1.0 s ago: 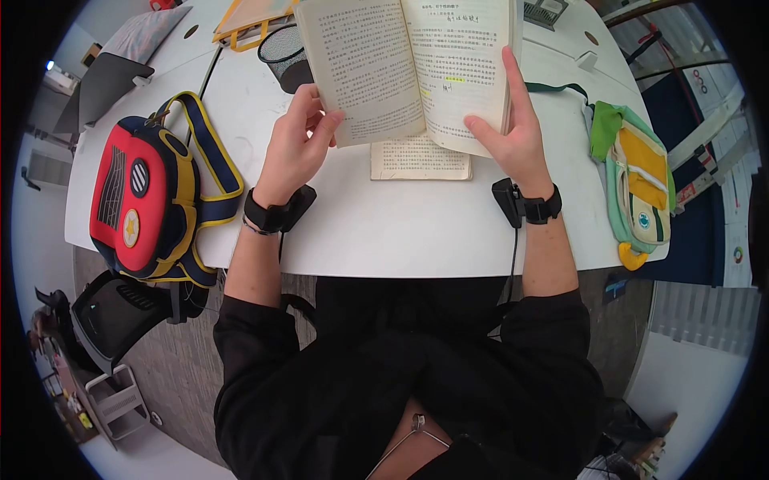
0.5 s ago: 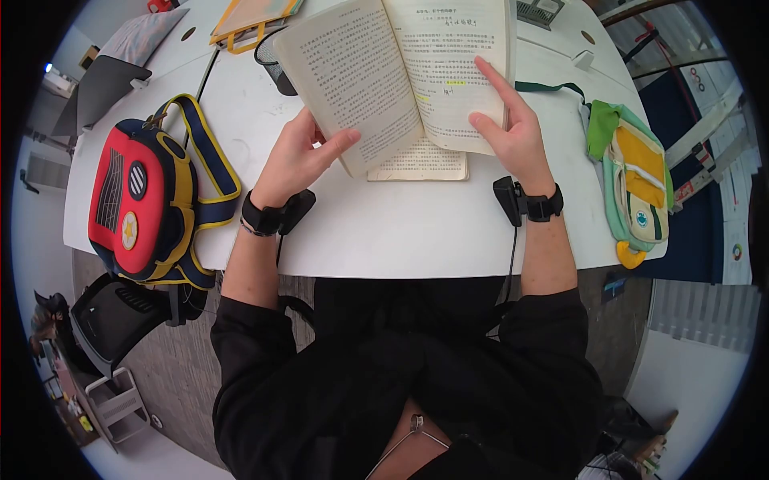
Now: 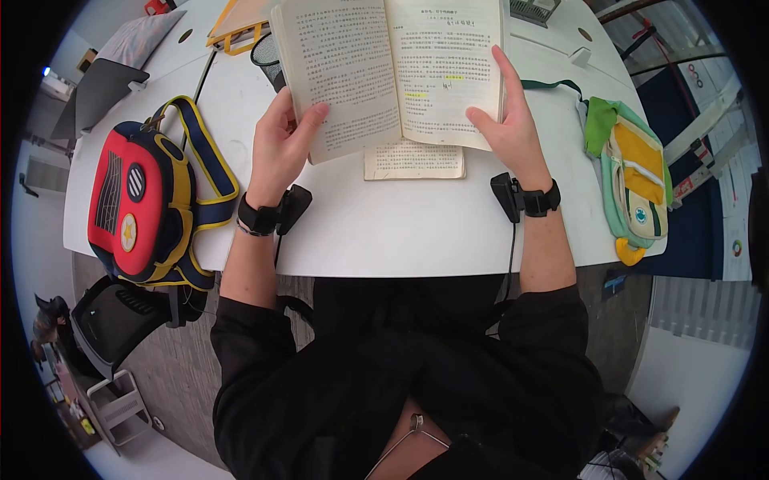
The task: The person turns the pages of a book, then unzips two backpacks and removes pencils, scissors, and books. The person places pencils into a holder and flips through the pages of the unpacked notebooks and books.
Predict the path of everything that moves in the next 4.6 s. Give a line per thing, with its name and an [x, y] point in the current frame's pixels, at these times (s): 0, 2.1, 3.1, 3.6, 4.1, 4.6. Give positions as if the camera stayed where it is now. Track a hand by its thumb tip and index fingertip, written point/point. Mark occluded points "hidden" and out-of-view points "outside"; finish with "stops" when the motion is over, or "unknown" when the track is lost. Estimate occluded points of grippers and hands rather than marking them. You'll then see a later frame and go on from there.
right hand: [475, 111]/[493, 52] [475, 106]/[467, 81] [471, 103]/[484, 64] [473, 101]/[495, 55] [466, 106]/[475, 78] [473, 102]/[472, 105]

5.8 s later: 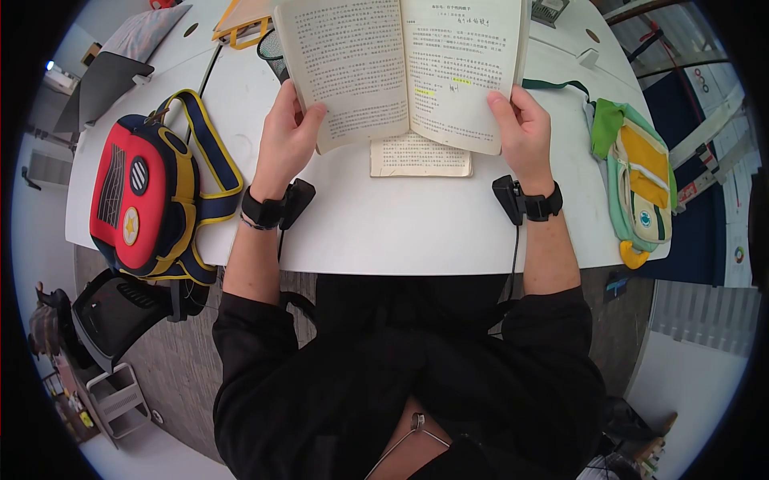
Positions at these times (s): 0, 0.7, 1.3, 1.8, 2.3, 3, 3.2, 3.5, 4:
open paperback book with highlighted text: [406, 68] [392, 77] [399, 73] stops
left hand: [319, 104]/[317, 87] [309, 82]/[319, 87] [323, 101]/[315, 86] [330, 103]/[326, 87] unknown
right hand: [491, 95]/[487, 100] [454, 125]/[437, 100] [472, 116]/[467, 71] [470, 112]/[496, 56] [476, 113]/[500, 54] [475, 112]/[502, 52] [472, 112]/[500, 54] [456, 118]/[489, 63] [460, 115]/[482, 72]

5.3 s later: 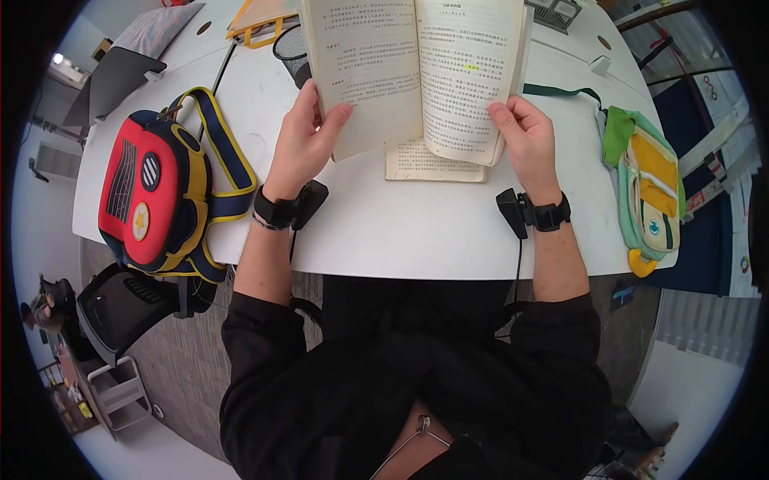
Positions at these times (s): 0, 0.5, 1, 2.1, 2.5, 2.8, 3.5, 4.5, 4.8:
left hand: [347, 105]/[342, 87] [348, 104]/[343, 85] [347, 105]/[342, 86] [338, 100]/[339, 84] [331, 102]/[339, 79] [325, 94]/[340, 82] [329, 96]/[341, 82] [344, 103]/[353, 80] [345, 104]/[351, 80]
right hand: [491, 105]/[484, 113] [489, 104]/[489, 117] [489, 106]/[489, 118] [492, 114]/[475, 101] [497, 112]/[477, 102] [503, 114]/[478, 102] [493, 115]/[501, 68] [471, 120]/[481, 88] [478, 122]/[477, 114]

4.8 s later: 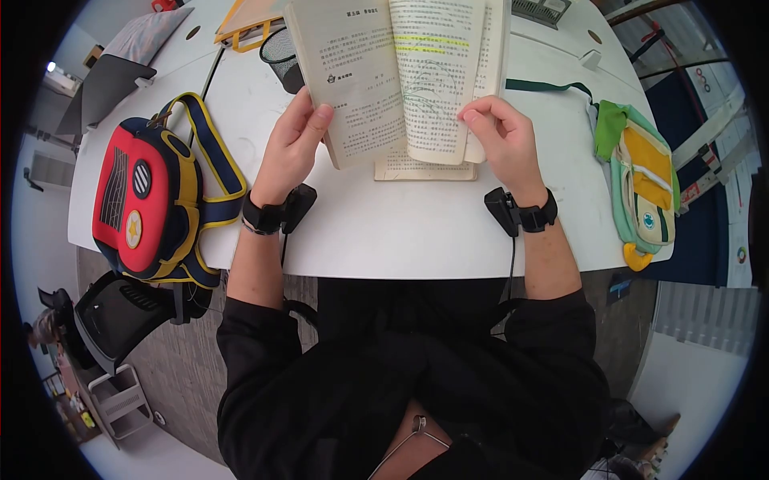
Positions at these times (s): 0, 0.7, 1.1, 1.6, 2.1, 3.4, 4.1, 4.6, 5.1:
left hand: [330, 106]/[336, 82] [326, 103]/[336, 88] [319, 98]/[325, 98] [317, 95]/[326, 94] [317, 91]/[321, 79] unknown
right hand: [465, 120]/[464, 111] [483, 101]/[472, 95] [493, 93]/[492, 96] [476, 106]/[467, 106] [457, 132]/[441, 116] [455, 118]/[464, 88] [491, 96]/[480, 97] [502, 90]/[484, 95] [505, 90]/[503, 81]

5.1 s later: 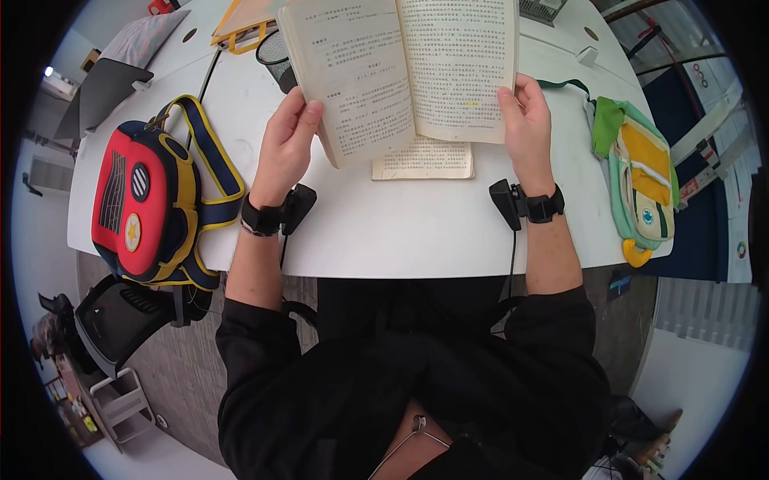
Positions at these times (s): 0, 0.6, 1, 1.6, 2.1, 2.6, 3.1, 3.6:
open paperback book with highlighted text: [406, 72] [408, 72] [405, 74] [398, 76] [394, 77] stops
left hand: [316, 101]/[328, 94] [317, 102]/[293, 57] [321, 107]/[332, 81] [331, 121]/[349, 96] [331, 122]/[346, 97] [333, 118]/[343, 94] [322, 108]/[325, 76] [305, 98]/[322, 82]
right hand: [502, 87]/[500, 79] [501, 91]/[505, 78] [498, 94]/[501, 81] [494, 96]/[495, 85] [491, 97]/[482, 95] [484, 100]/[475, 101] stops

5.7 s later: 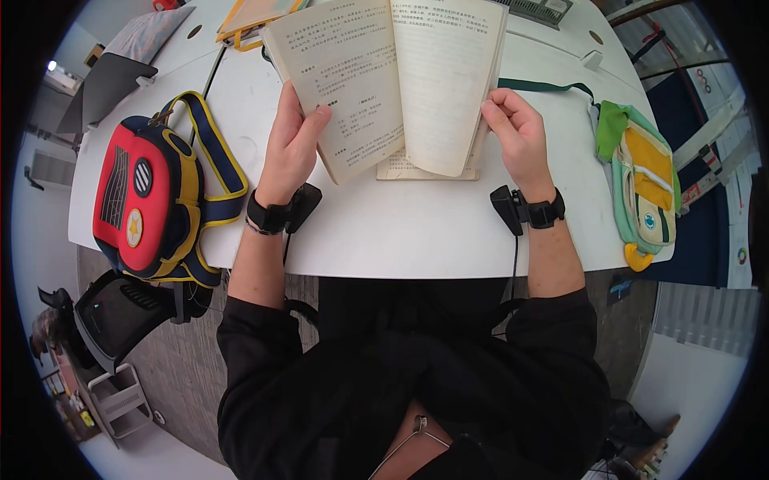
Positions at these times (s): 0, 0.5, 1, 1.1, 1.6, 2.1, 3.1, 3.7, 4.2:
left hand: [323, 109]/[317, 69] [321, 115]/[318, 69] [322, 120]/[311, 51] [319, 120]/[331, 65] [319, 119]/[333, 69] [316, 100]/[328, 78] [322, 105]/[336, 82] stops

